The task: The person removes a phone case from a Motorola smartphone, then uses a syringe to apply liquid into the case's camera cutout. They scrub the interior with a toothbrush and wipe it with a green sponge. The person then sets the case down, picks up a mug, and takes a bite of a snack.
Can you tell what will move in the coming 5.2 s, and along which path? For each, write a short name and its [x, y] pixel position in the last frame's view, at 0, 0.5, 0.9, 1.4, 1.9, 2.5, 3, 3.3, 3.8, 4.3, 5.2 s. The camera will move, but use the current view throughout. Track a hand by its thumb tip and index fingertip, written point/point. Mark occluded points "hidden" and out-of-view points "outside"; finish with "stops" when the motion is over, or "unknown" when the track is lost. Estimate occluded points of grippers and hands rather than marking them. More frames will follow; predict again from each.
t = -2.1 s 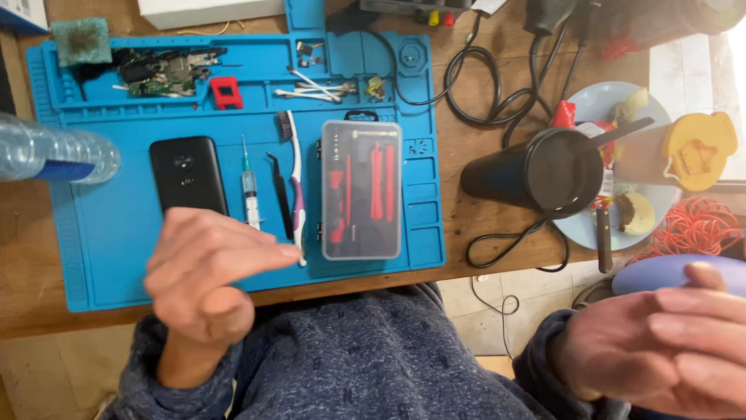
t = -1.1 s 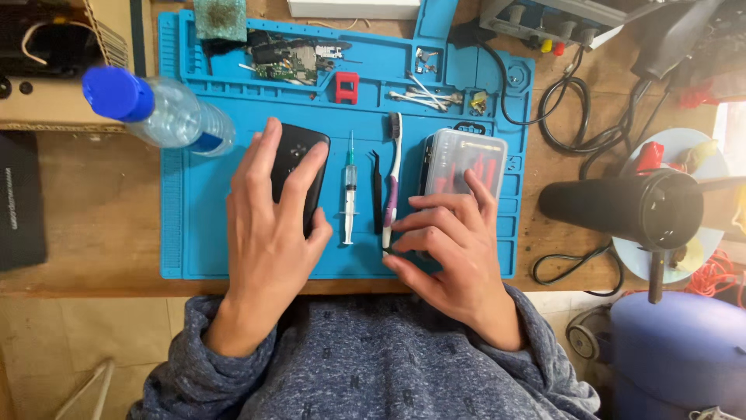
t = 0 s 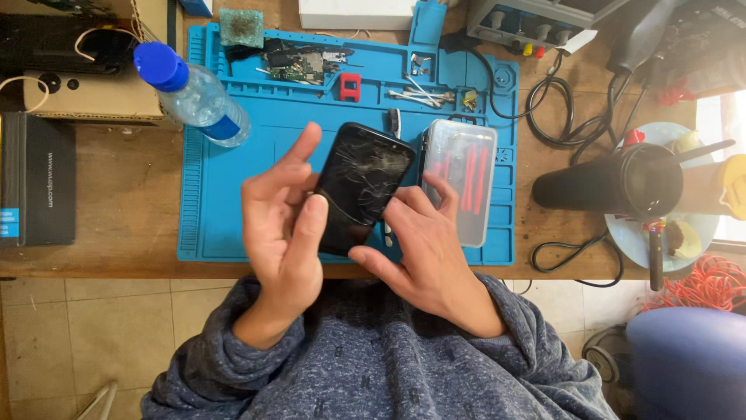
black Motorola smartphone: [359, 189] [356, 210] [366, 180] [372, 191] [374, 190] [422, 197] [357, 195] [375, 205] [380, 212] [408, 231] [394, 246]
black phone back case: hidden hidden hidden hidden hidden [422, 197] [357, 195] [375, 205] [380, 212] [415, 228] hidden
left hand: [316, 200]/[306, 178] [348, 207]/[389, 175] [329, 158]/[352, 106] [293, 144]/[371, 104] [313, 133]/[405, 114] [367, 192]/[391, 128] [303, 154]/[369, 148] [328, 159]/[397, 169] [347, 182]/[331, 119] [423, 253]/[392, 197] [395, 276]/[405, 209]
right hand: [352, 251]/[373, 225] [378, 244]/[404, 244] [425, 241]/[413, 263] [452, 248]/[424, 265] [441, 256]/[400, 277] [438, 250]/[392, 251] [412, 274]/[430, 240] [410, 265]/[426, 235] [424, 270]/[444, 250] [418, 246]/[429, 231] [421, 234]/[424, 192]

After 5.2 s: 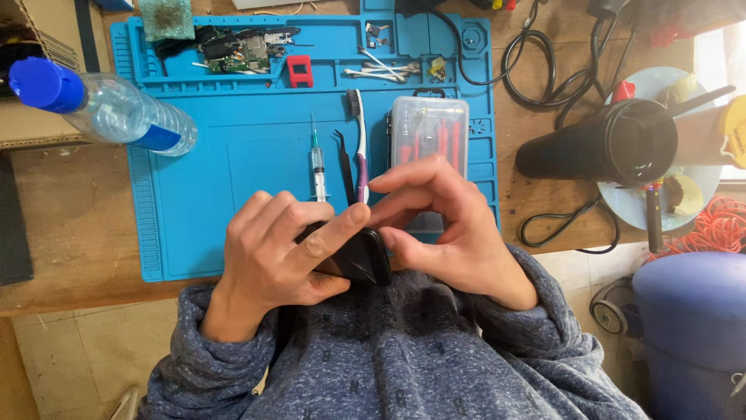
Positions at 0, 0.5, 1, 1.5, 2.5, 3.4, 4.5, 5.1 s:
black Motorola smartphone: [350, 254] [345, 247] [341, 244] [336, 243] [349, 248] [349, 224] [357, 213] [355, 213]
left hand: [360, 281]/[360, 210] [351, 245]/[360, 200] [326, 241]/[358, 201] [327, 254]/[356, 195] [341, 261]/[383, 203] [341, 239]/[374, 172] [356, 216]/[360, 156] [333, 212]/[359, 159]
right hand: [379, 237]/[380, 187] [378, 232]/[369, 185] [375, 230]/[359, 192] [370, 221]/[360, 183] [388, 226]/[386, 178] [391, 240]/[369, 150] [400, 242]/[396, 158] [400, 236]/[403, 165]

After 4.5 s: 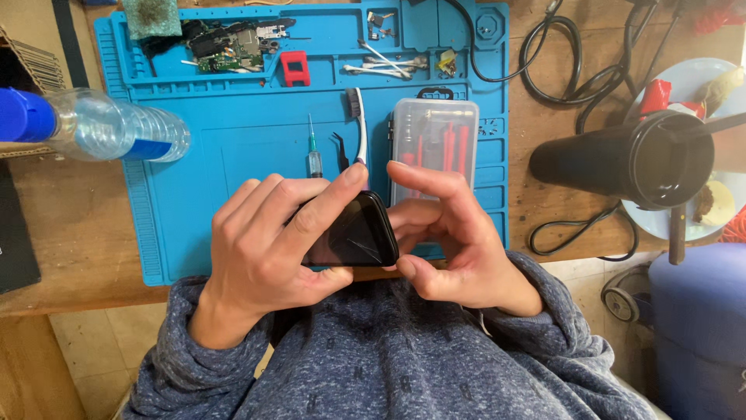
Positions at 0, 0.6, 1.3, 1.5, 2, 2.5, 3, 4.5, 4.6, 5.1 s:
black Motorola smartphone: [353, 232] [351, 232] [359, 250] [356, 254] [353, 247] [340, 229] [354, 242] [306, 228] [302, 231] [231, 251]
black phone back case: hidden hidden hidden [391, 250] [389, 246] [371, 228] [359, 243] [370, 217] [371, 216] [432, 173]
left hand: [352, 234]/[356, 173] [330, 226]/[355, 177] [364, 265]/[375, 198] [373, 274]/[381, 204] [373, 270]/[382, 207] [372, 264]/[350, 183] [364, 258]/[345, 191] [325, 269]/[295, 184] [322, 272]/[288, 193] [270, 301]/[154, 230]
right hand: [398, 262]/[397, 171] [397, 259]/[403, 181] [400, 246]/[394, 168] [399, 233]/[395, 158] [390, 217]/[390, 166] [381, 273]/[374, 191] [355, 290]/[348, 214] [390, 268]/[395, 172] [390, 267]/[395, 167] [495, 221]/[528, 124]

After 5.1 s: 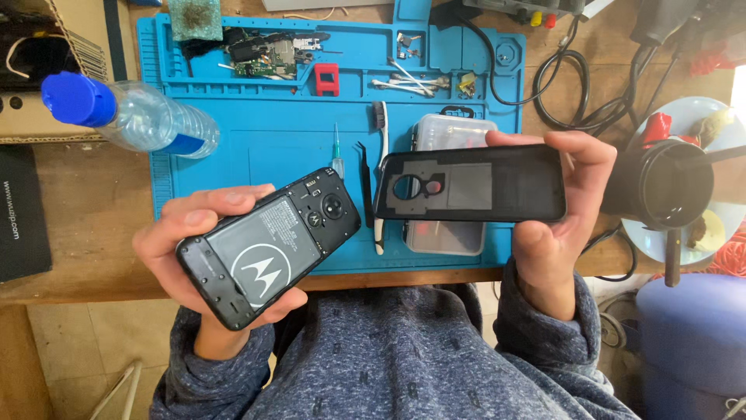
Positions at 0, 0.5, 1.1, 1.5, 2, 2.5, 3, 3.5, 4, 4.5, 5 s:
black Motorola smartphone: [270, 247] [242, 259] [174, 309] [137, 322] [85, 331] [116, 316] [324, 279] [502, 198] [517, 178] [465, 177] [460, 175]
black phone back case: [469, 184] [430, 164] [311, 171] [279, 205] [251, 231] [247, 200] stops
left hand: [303, 299]/[203, 221] [301, 303]/[165, 258] [254, 346]/[105, 333] [220, 352]/[64, 359] [170, 356]/outside [201, 336]/[34, 357] [380, 321]/[287, 335] [406, 250]/[387, 211] [351, 203]/[365, 197] [439, 253]/[417, 218] [417, 246]/[408, 227]
right hand: [527, 231]/[554, 146] [493, 207]/[503, 189] [340, 230]/[334, 224] [315, 261]/[298, 253] [277, 292]/[279, 280] [272, 309]/[244, 268] [371, 277]/[342, 259] [489, 229]/[464, 196] [509, 209]/[495, 181] [462, 221]/[471, 136] [473, 193]/[531, 105]

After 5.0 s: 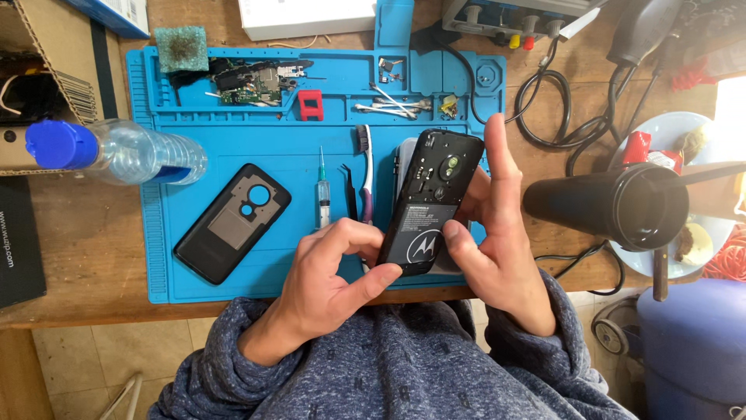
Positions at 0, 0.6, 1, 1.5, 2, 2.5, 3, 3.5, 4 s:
black Motorola smartphone: [430, 202] [354, 243] [341, 228] [346, 216] [394, 221] [441, 218] [436, 207] stops
black phone back case: [232, 223] [232, 223] [232, 223] [232, 223] [232, 223] [232, 223] [232, 223] [241, 220] [321, 220]
left hand: [393, 269]/[386, 248] [300, 227]/[379, 171] [297, 201]/[401, 183] [302, 193]/[393, 166] [353, 232]/[388, 149] [335, 287]/[342, 277] [233, 301]/[273, 313] [259, 254]/[205, 200] [338, 296]/[225, 203]
right hand: [448, 216]/[502, 130] [385, 267]/[409, 157] [367, 254]/[401, 158] [446, 241]/[448, 239] [418, 253]/[443, 164] [462, 235]/[479, 187] [463, 227]/[464, 194] [387, 303]/[372, 291] [349, 308]/[365, 289]

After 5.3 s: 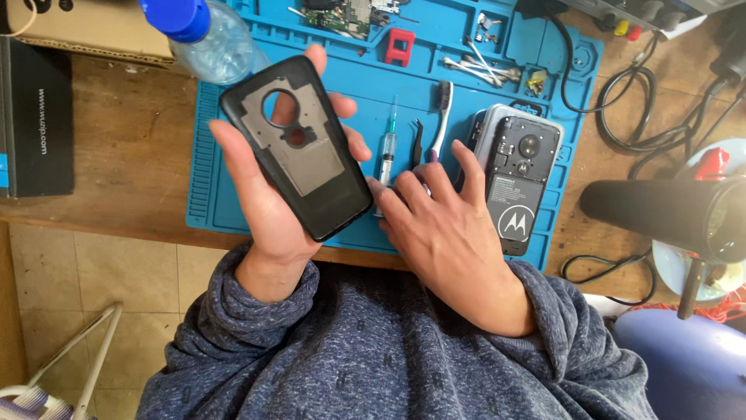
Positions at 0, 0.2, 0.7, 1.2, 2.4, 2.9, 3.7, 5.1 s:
black phone back case: [296, 148] [297, 150] [302, 148] [316, 167] [357, 184] [359, 184] [354, 183] [348, 174]
clear syringe with green needle hub: [387, 156] [380, 162] [374, 166] [382, 180] [418, 196] [376, 206] [388, 203] [411, 225]
left hand: [216, 130]/[315, 56] [219, 135]/[321, 61] [231, 134]/[307, 56] [231, 125]/[322, 63] [292, 118]/[388, 86] [294, 120]/[390, 99] [292, 118]/[384, 95] [281, 125]/[363, 89]
right hand: [390, 210]/[374, 182] [372, 237]/[394, 207] [384, 214]/[396, 195] [385, 211]/[365, 145] [454, 303]/[436, 216] [408, 296]/[385, 226] [400, 291]/[390, 222] [415, 316]/[409, 253]

